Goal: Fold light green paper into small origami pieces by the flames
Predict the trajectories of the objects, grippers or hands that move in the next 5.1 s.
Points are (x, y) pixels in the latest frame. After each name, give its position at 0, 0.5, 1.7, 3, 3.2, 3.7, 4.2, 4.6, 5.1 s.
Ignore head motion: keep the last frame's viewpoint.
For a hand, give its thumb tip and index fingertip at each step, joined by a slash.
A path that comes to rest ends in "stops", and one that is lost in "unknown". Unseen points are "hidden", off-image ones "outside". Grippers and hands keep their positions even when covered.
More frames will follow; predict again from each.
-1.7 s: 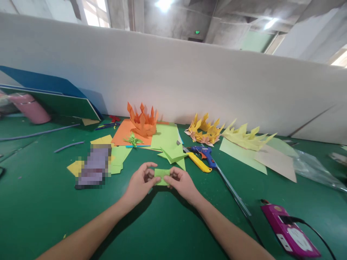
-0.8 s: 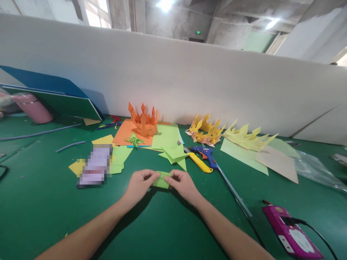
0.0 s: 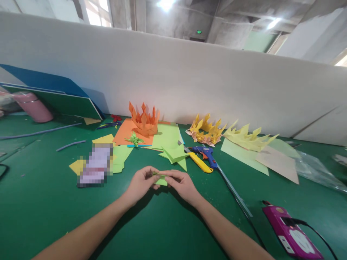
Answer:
folded light green origami paper: (162, 179) (159, 177) (162, 179) (163, 177) (163, 178) (161, 183) (164, 188) (161, 182) (161, 179)
left hand: (163, 175)/(159, 176) (160, 174)/(156, 175) (162, 179)/(161, 177) (161, 175)/(159, 169) (162, 177)/(162, 169) (162, 176)/(160, 177) (164, 179)/(161, 183) (161, 174)/(157, 177) (163, 174)/(157, 174)
right hand: (165, 178)/(159, 175) (165, 176)/(160, 176) (164, 178)/(168, 181) (166, 175)/(168, 175) (167, 175)/(169, 175) (165, 178)/(168, 180) (165, 177)/(169, 181) (165, 178)/(169, 183) (165, 177)/(168, 173)

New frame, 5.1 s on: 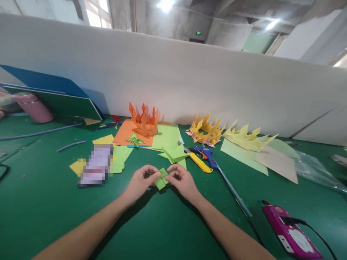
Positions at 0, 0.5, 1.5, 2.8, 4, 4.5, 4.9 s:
left hand: (163, 174)/(158, 174) (162, 178)/(159, 170) (157, 185)/(162, 178) (157, 174)/(154, 169) (161, 178)/(159, 174) (160, 178)/(158, 174) (163, 175)/(158, 173)
right hand: (166, 177)/(168, 173) (164, 180)/(168, 168) (171, 174)/(174, 166) (168, 180)/(163, 177) (168, 176)/(168, 176) (168, 177)/(166, 170) (170, 173)/(175, 162)

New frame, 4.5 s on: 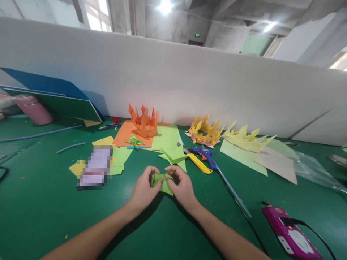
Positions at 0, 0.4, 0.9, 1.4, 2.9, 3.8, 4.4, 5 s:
left hand: (160, 180)/(158, 176) (163, 176)/(158, 174) (166, 179)/(163, 173) (166, 182)/(166, 183) (163, 176)/(162, 175) (165, 182)/(162, 172) (167, 183)/(163, 175) (169, 182)/(164, 176)
right hand: (168, 178)/(166, 171) (170, 175)/(175, 164) (173, 175)/(179, 166) (171, 178)/(177, 167) (178, 183)/(164, 176) (174, 184)/(172, 189) (176, 179)/(170, 179) (175, 185)/(169, 185)

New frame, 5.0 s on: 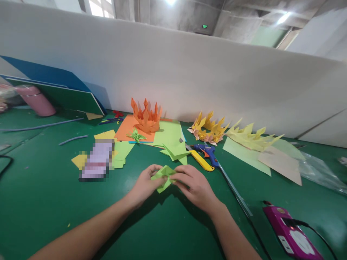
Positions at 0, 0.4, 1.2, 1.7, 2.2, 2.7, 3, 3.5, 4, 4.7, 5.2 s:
left hand: (170, 178)/(165, 172) (169, 176)/(165, 172) (170, 174)/(163, 170) (167, 174)/(161, 170) (166, 172)/(159, 168) (165, 177)/(160, 174) (166, 177)/(160, 175) (164, 171)/(155, 168) (165, 176)/(158, 169) (169, 172)/(166, 170) (168, 170)/(165, 167)
right hand: (175, 180)/(169, 180) (177, 177)/(171, 179) (177, 179)/(169, 181) (172, 187)/(170, 181) (179, 169)/(171, 166) (171, 181)/(170, 180) (172, 179)/(172, 180) (171, 172)/(166, 169) (170, 172)/(170, 178) (171, 173)/(173, 181) (175, 172)/(174, 175)

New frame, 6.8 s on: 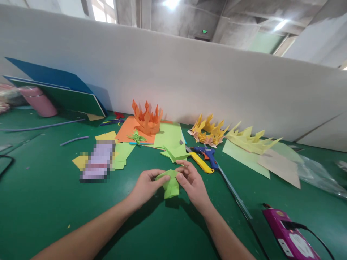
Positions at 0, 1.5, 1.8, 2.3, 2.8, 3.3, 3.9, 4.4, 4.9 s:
folded light green origami paper: (170, 183) (169, 177) (169, 178) (170, 179) (171, 180) (170, 181) (170, 179) (170, 181) (166, 172)
left hand: (171, 177)/(170, 180) (164, 171)/(165, 170) (165, 174)/(167, 169) (165, 177)/(170, 173) (167, 179)/(172, 176) (164, 179)/(168, 181) (164, 181)/(170, 184) (164, 180)/(172, 181) (164, 174)/(166, 167)
right hand: (176, 175)/(176, 163) (174, 180)/(170, 173) (174, 178)/(171, 174) (174, 175)/(173, 175) (174, 175)/(175, 177) (173, 177)/(173, 177) (172, 180)/(177, 169) (176, 177)/(182, 166) (173, 176)/(172, 166)

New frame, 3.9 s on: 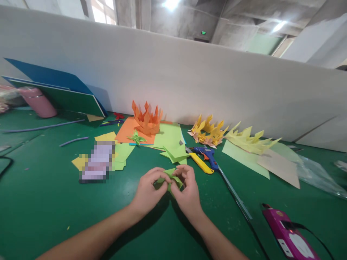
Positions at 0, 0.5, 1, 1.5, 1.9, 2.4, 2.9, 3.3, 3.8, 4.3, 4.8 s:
folded light green origami paper: (170, 180) (170, 181) (166, 173) (166, 171) (164, 172) (165, 173) (165, 177) stops
left hand: (164, 182)/(170, 184) (164, 180)/(172, 182) (164, 174)/(166, 167) (164, 175)/(166, 166) (162, 173)/(165, 166) (164, 173)/(166, 166) (165, 175)/(167, 169) (165, 176)/(168, 172) (165, 177)/(169, 173) (165, 176)/(167, 170) (164, 176)/(167, 170)
right hand: (172, 181)/(177, 169) (176, 178)/(182, 166) (173, 177)/(172, 167) (173, 177)/(171, 179) (170, 181)/(168, 184) (170, 181)/(168, 185) (171, 179)/(168, 179) (174, 180)/(169, 182) (173, 180)/(169, 183) (169, 183)/(170, 184) (168, 183)/(171, 185)

